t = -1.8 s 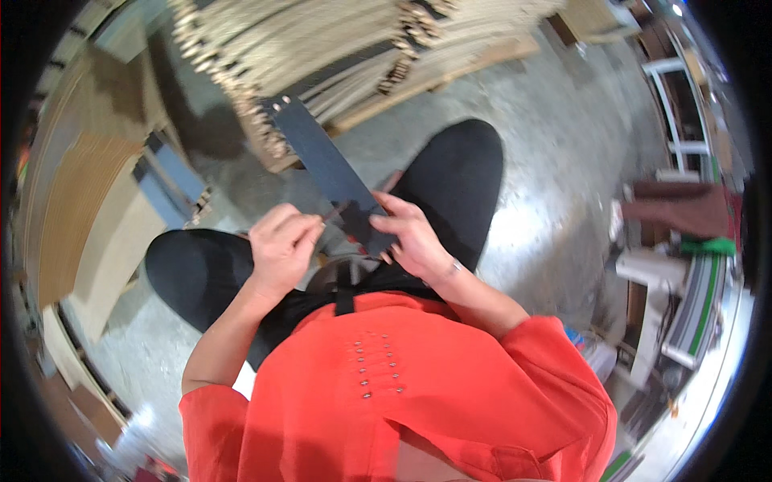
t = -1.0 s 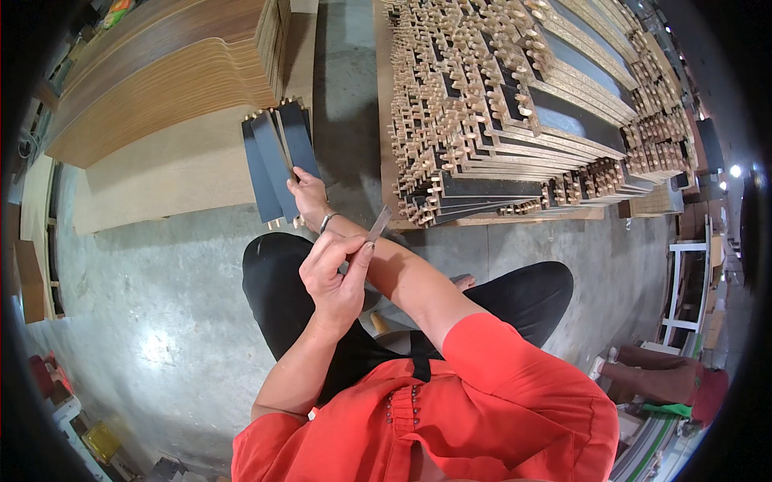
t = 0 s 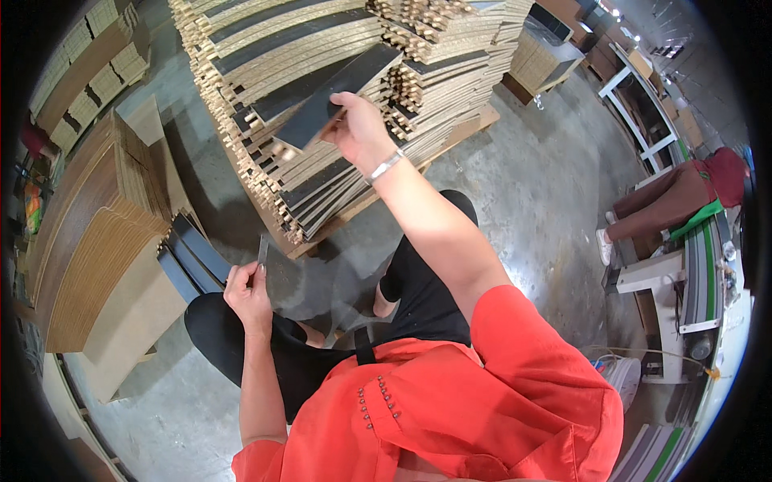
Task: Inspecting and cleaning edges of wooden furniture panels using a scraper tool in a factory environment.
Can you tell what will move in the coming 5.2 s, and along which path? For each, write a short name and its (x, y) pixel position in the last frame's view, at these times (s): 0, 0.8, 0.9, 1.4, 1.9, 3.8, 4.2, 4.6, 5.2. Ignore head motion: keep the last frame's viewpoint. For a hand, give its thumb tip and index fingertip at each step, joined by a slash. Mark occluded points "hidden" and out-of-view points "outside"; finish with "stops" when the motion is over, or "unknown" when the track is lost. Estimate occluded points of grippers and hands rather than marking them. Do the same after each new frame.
metal scraper blade: (262, 251) hidden hidden hidden hidden hidden hidden (374, 307) (230, 270)
dark wooden panel with dowels: (339, 95) (350, 231) (356, 228) (358, 229) (355, 226) (351, 230) (351, 231) (351, 233) (193, 272)
left hand: (259, 267)/(257, 265) (310, 200)/(310, 200) (353, 236)/(352, 239) (326, 202)/(326, 204) (371, 249)/(372, 247) (340, 238)/(339, 240) (373, 284)/(372, 286) (352, 307)/(354, 303) (233, 283)/(228, 283)
right hand: (337, 97)/(330, 95) (358, 226)/(339, 240) (363, 228)/(345, 240) (363, 227)/(345, 243) (366, 224)/(345, 232) (372, 222)/(341, 238) (376, 217)/(342, 235) (360, 231)/(339, 245) (208, 268)/(206, 261)

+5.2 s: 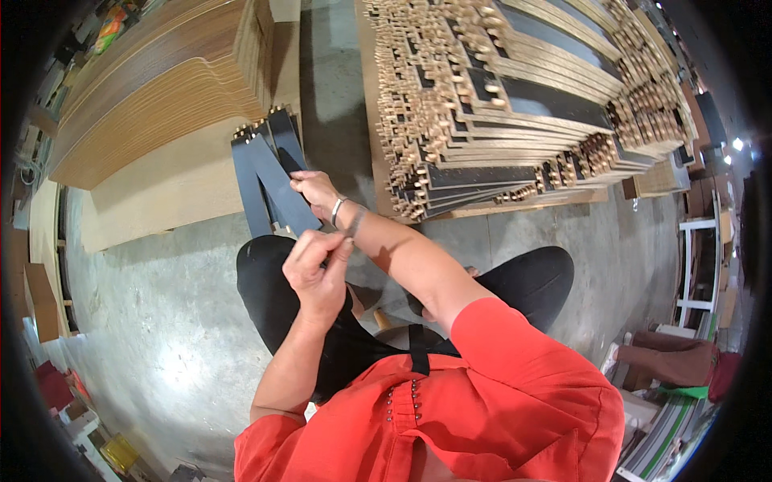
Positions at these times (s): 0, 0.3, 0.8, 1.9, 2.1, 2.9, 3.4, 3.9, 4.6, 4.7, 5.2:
metal scraper blade: (353, 225) (368, 217) (389, 214) hidden hidden hidden hidden hidden hidden hidden hidden
dark wooden panel with dowels: (276, 183) (285, 165) (285, 165) hidden hidden hidden hidden hidden hidden hidden hidden
dark wooden panel with dowels: (552, 105) (552, 105) (575, 109) (501, 262) (500, 258) (505, 260) (501, 264) (502, 262) (513, 268) (516, 266) (525, 270)
left hand: (348, 241)/(343, 239) (361, 235)/(355, 231) (376, 232)/(374, 229) (458, 196)/(456, 197) (460, 209)/(458, 211) (481, 293)/(479, 295) (452, 188)/(452, 189) (441, 195)/(441, 194) (453, 195)/(452, 198) (465, 223)/(462, 224) (483, 307)/(482, 309)
right hand: (290, 184)/(290, 174) (303, 187)/(301, 177) (524, 89)/(521, 106) (506, 257)/(464, 264) (506, 258)/(463, 264) (513, 256)/(468, 258) (472, 279)/(460, 266) (476, 282)/(466, 273) (482, 271)/(462, 266) (484, 268)/(466, 265) (487, 268)/(472, 260)

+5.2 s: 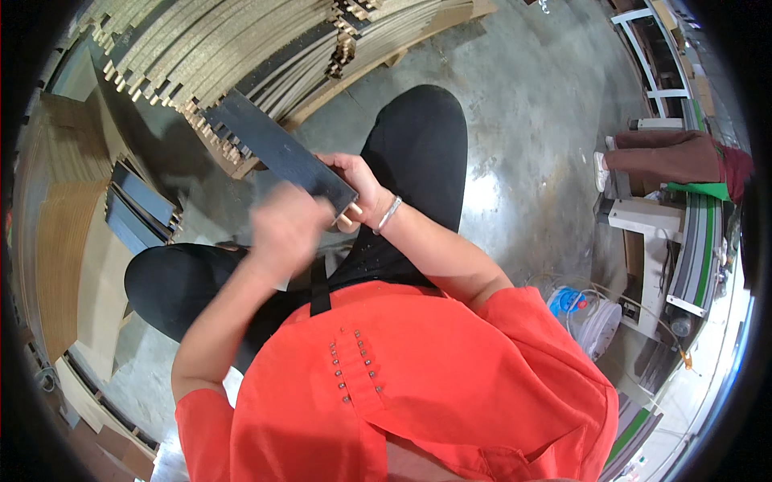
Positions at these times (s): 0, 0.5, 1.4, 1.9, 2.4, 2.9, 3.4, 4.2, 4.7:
metal scraper blade: hidden (350, 200) (183, 191) (106, 191) (109, 187) (160, 145) (167, 144) (166, 140) (181, 142)
dark wooden panel with dowels: (283, 152) (287, 148) (190, 216) (96, 242) (83, 258) hidden hidden hidden hidden
dark wooden panel with dowels: outside outside outside outside outside outside outside outside (245, 157)
left hand: (321, 209)/(321, 213) (321, 190)/(324, 187) (182, 186)/(176, 178) (112, 207)/(103, 207) (117, 207)/(111, 203) (162, 168)/(156, 162) (168, 164)/(162, 158) (169, 163)/(164, 158) (182, 164)/(176, 156)
right hand: (321, 159)/(297, 164) (324, 153)/(303, 164) (264, 207)/(257, 208) (138, 222)/(140, 224) (178, 106)/(193, 109) (184, 9)/(192, 20) (177, 5)/(194, 21) (287, 0)/(257, 5) (299, 166)/(292, 164)

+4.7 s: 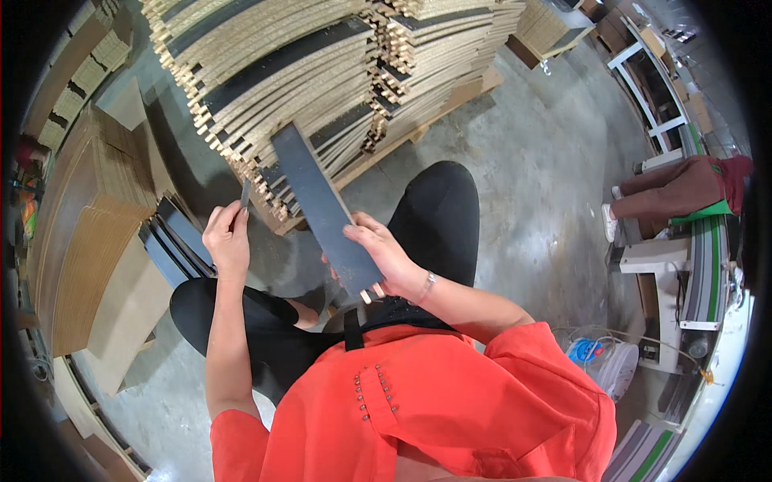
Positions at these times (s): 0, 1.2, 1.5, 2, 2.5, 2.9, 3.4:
metal scraper blade: (245, 194) (363, 250) (394, 265) (387, 256) (379, 248) (373, 241) hidden
dark wooden panel with dowels: (323, 211) (346, 218) (344, 204) (350, 215) (350, 211) (343, 205) (339, 213)
left hand: (244, 212)/(240, 205) (340, 239)/(338, 239) (376, 273)/(381, 266) (310, 179)/(310, 179) (311, 188)/(315, 182) (347, 226)/(351, 220) (303, 195)/(304, 194)
right hand: (350, 225)/(343, 224) (370, 223)/(349, 234) (372, 212)/(355, 222) (388, 236)/(365, 236) (390, 238)/(373, 236) (377, 246)/(384, 217) (373, 259)/(386, 221)

